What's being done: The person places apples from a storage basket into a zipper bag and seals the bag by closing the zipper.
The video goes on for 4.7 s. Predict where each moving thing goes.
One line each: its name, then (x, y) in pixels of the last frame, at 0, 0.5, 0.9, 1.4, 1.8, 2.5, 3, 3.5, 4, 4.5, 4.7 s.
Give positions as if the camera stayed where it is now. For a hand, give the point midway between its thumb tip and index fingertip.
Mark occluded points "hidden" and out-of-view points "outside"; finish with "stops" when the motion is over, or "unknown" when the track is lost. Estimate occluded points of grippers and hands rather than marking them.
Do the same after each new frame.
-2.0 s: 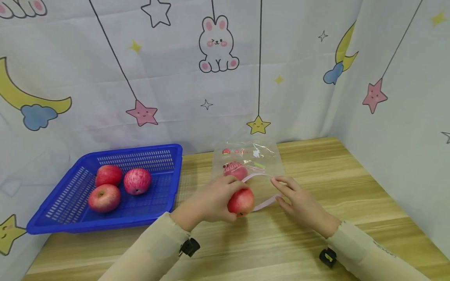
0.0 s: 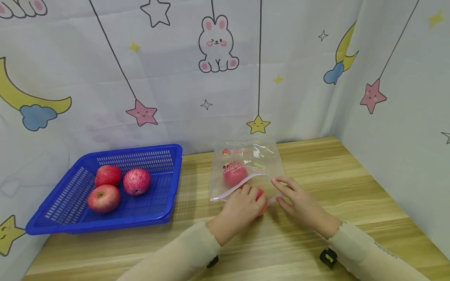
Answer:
red-yellow apple: (257, 201) (253, 196) (253, 193) (251, 191) (250, 189) (251, 189) (250, 188) (246, 181) (244, 177) stops

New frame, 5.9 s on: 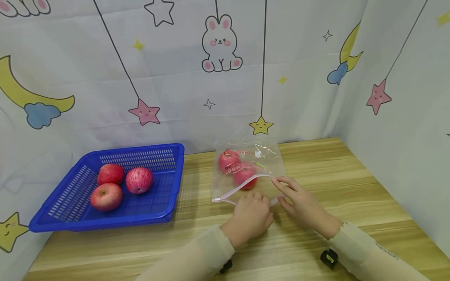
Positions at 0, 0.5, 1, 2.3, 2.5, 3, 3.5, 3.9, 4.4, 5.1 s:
left hand: (262, 208) (261, 209) (258, 211) (244, 202) (242, 200) (236, 195) (230, 192) (227, 187) (220, 184) (210, 177)

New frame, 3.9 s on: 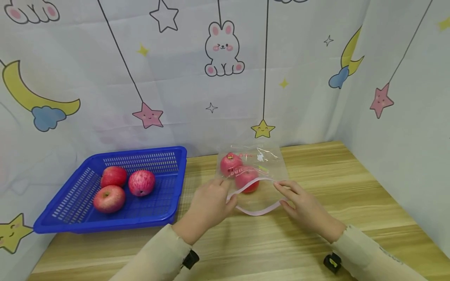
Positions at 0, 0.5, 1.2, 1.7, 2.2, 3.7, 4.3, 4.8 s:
left hand: (229, 189) (222, 187) (213, 180) (207, 177) (199, 176) (182, 166) (172, 160) (167, 157)

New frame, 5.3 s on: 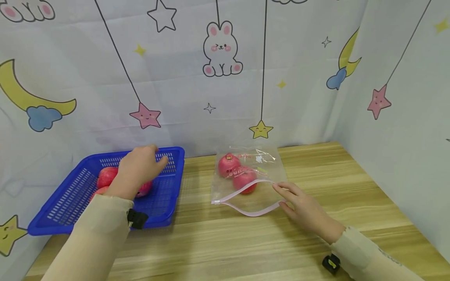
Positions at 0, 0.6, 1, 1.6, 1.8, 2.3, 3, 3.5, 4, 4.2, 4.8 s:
striped pink-red apple: (143, 187) (143, 187) (143, 187) (143, 187) (143, 187) (143, 187) (143, 187) (143, 187) (143, 183) (144, 182) (153, 182)
left hand: (160, 154) (155, 152) (153, 152) (150, 151) (150, 152) (149, 159) (147, 164) (147, 173) (144, 175) (144, 179) (150, 180)

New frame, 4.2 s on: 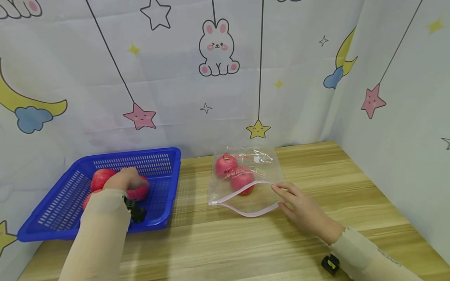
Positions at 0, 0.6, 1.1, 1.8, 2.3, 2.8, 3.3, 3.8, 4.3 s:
striped pink-red apple: (139, 188) (147, 187) (147, 186) (147, 182) (149, 177) (151, 172) (153, 169) (156, 167) (159, 164)
left hand: (139, 181) (145, 182) (149, 182) (146, 178) (148, 173) (150, 168) (151, 166) (154, 164) (157, 162)

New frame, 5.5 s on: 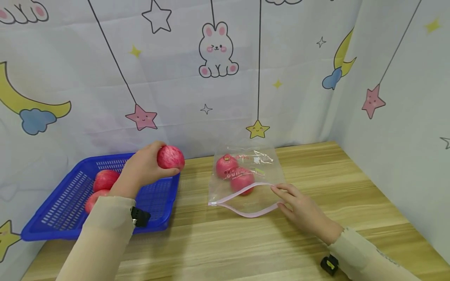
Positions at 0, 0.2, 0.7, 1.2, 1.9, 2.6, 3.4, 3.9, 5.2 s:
striped pink-red apple: (170, 159) (172, 158) (175, 157) (181, 156) (187, 157) (190, 163) (200, 170) (209, 177) (226, 191)
left hand: (170, 158) (171, 157) (173, 157) (179, 157) (183, 158) (188, 164) (199, 172) (208, 176) (224, 191)

